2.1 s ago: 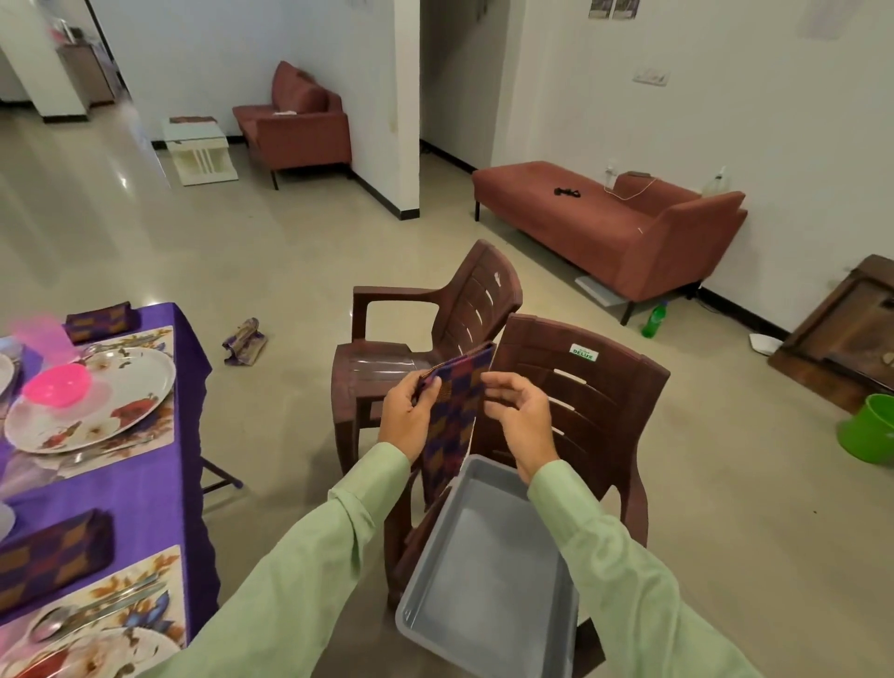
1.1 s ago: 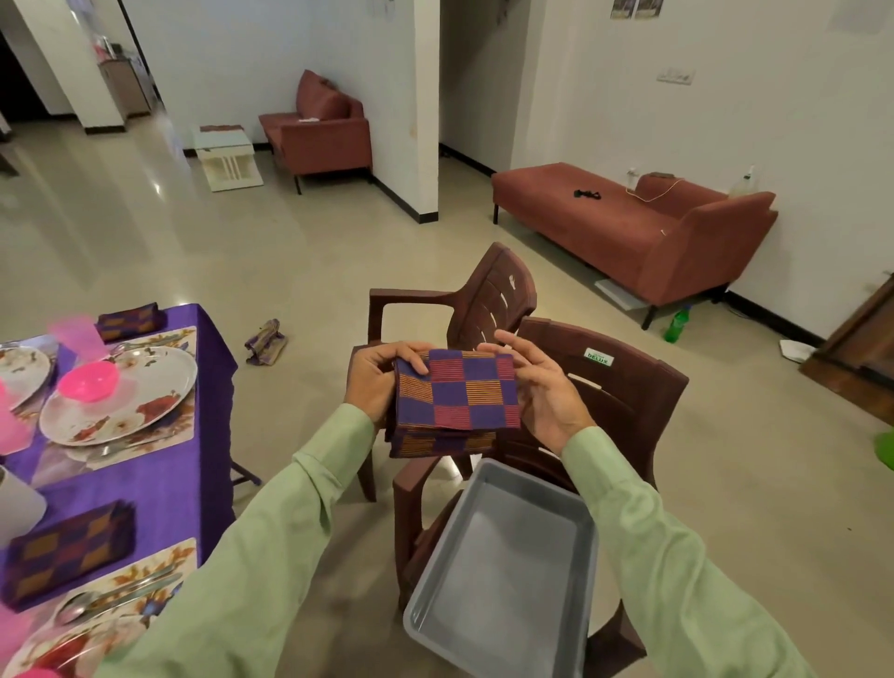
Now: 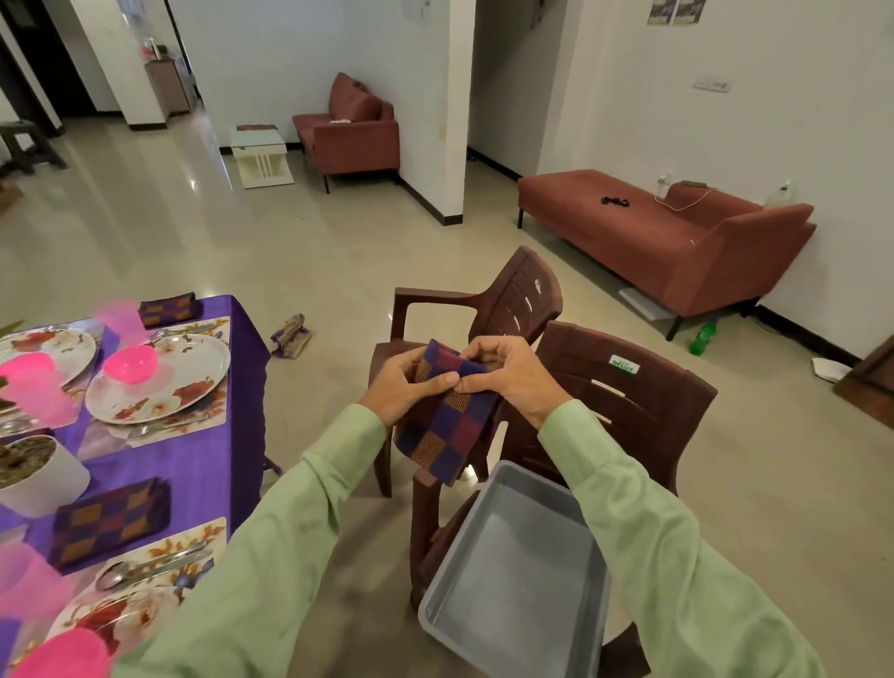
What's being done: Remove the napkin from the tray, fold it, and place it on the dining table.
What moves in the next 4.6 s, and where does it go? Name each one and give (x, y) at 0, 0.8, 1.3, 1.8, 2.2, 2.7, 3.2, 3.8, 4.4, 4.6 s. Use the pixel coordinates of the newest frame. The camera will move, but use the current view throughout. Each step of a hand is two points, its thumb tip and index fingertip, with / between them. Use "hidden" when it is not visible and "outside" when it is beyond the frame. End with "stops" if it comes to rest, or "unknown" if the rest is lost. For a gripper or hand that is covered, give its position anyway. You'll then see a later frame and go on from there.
purple and orange checkered napkin: (447, 417) (451, 397) (441, 360) (451, 413) (425, 412) (344, 437) outside outside outside outside
left hand: (459, 378)/(453, 357) (436, 372)/(432, 358) (455, 376)/(448, 362) (427, 365)/(417, 350) (411, 363)/(410, 364) (315, 425)/(323, 424) outside unknown
right hand: (454, 382)/(457, 367) (451, 388)/(450, 363) (441, 380)/(446, 348) (484, 369)/(469, 363) (449, 370)/(436, 366) (362, 410)/(350, 417) (68, 630)/(53, 650) outside outside outside

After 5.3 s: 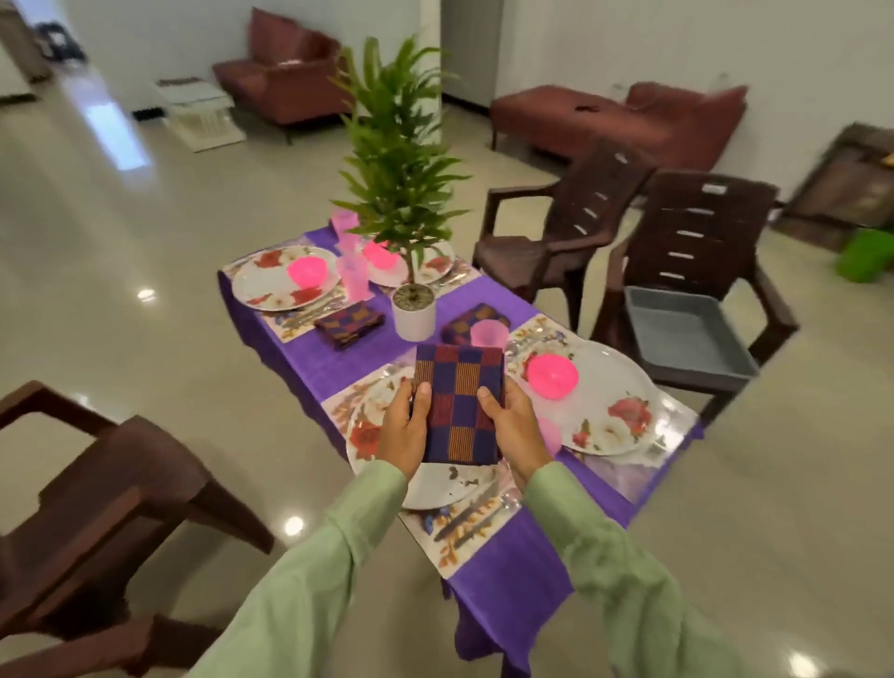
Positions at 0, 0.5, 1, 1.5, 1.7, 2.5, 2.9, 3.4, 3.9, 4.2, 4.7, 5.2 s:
purple and orange checkered napkin: (460, 403) (547, 440) (576, 523) (561, 533) stops
left hand: (427, 385)/(440, 382) (522, 410)/(529, 413) (532, 514)/(551, 495) (512, 537)/(545, 521) (515, 528)/(552, 511) (456, 454)/(479, 447) (359, 398)/(376, 392) (330, 401)/(343, 394) (335, 423)/(356, 389) stops
right hand: (481, 390)/(474, 373) (583, 436)/(584, 419) (595, 533)/(597, 525) (564, 562)/(592, 542) (561, 562)/(604, 541) (522, 530)/(543, 522) (451, 556)/(465, 559) (452, 553)/(465, 558) (454, 550)/(464, 550) (456, 546)/(464, 548) (454, 550)/(461, 549) (452, 554)/(462, 550)

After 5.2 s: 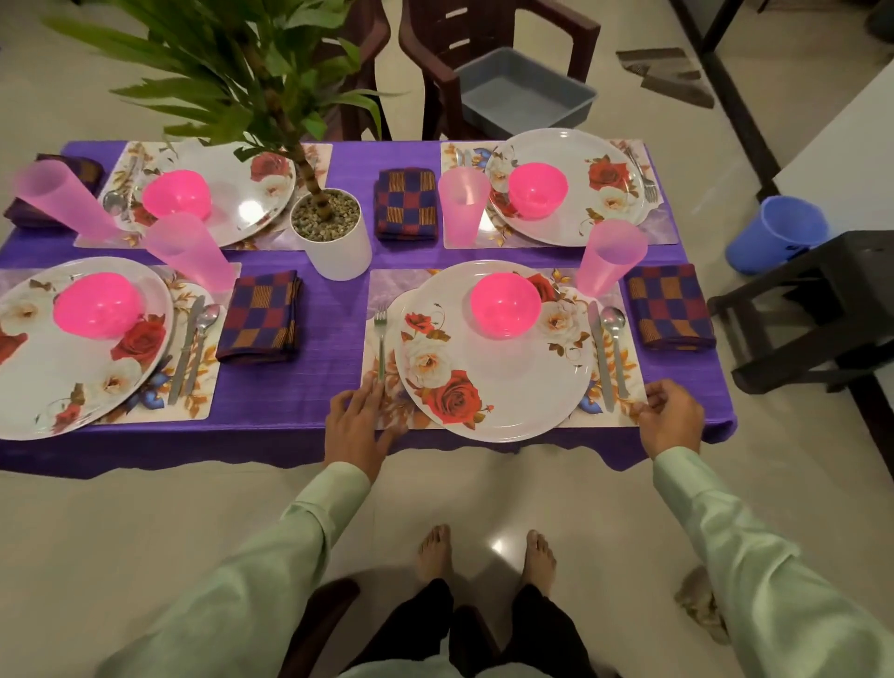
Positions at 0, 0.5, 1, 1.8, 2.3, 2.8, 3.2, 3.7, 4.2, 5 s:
left hand: (396, 429)/(377, 384) (390, 421)/(377, 376) (393, 418)/(374, 376) (423, 382)/(402, 356) (385, 363)/(376, 357) (384, 355)/(382, 350) (402, 356)/(396, 360) (407, 363)/(394, 354) (485, 298)/(474, 291) (484, 313)/(482, 307)
right hand: (634, 408)/(643, 397) (633, 402)/(645, 392) (633, 404)/(644, 394) (566, 393)/(586, 371) (564, 389)/(586, 366) (565, 387)/(588, 364) (558, 390)/(580, 369) (561, 388)/(583, 368) (574, 371)/(588, 359) (588, 381)/(594, 355)

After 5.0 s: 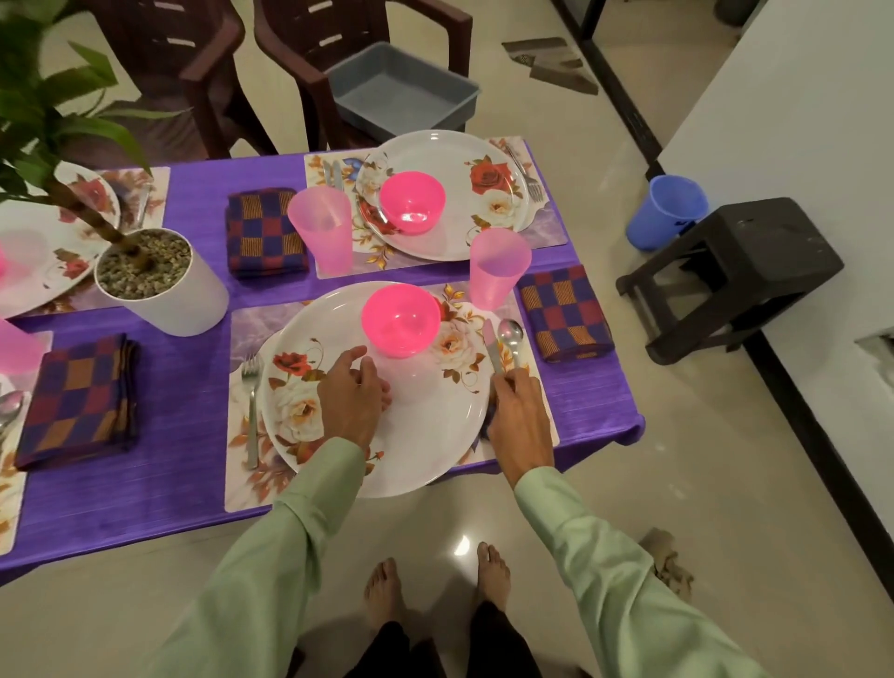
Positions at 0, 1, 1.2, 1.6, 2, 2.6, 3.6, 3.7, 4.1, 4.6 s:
left hand: (361, 357)/(362, 346) (366, 367)/(367, 356) (362, 364)/(366, 354) (352, 355)/(355, 345) (351, 360)/(358, 348) (352, 374)/(359, 355) outside outside outside outside
right hand: (491, 410)/(494, 379) (519, 369)/(521, 367) (511, 330)/(537, 315) (467, 287)/(520, 251) (509, 312)/(556, 266) (535, 341)/(548, 309) (89, 397)/(80, 393) (44, 386)/(39, 384) outside outside

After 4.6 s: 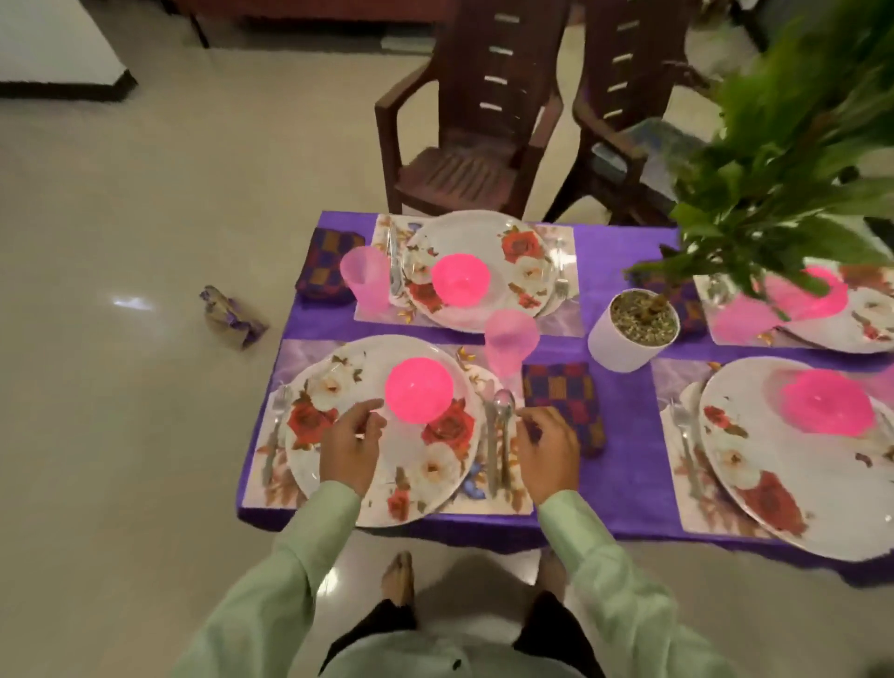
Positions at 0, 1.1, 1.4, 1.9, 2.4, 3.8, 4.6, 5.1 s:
left hand: (374, 417)/(385, 405) (264, 478)/(253, 460) (262, 455)/(247, 438) (274, 431)/(274, 420) (292, 439)/(288, 436) (391, 375)/(382, 374) (371, 388)/(367, 388) (374, 391)/(368, 392)
right hand: (520, 422)/(516, 420) (514, 514)/(523, 483) (515, 496)/(518, 478) (484, 477)/(487, 466) (461, 472)/(466, 464) (483, 472)/(486, 451) (514, 444)/(516, 444) (505, 453)/(507, 449)

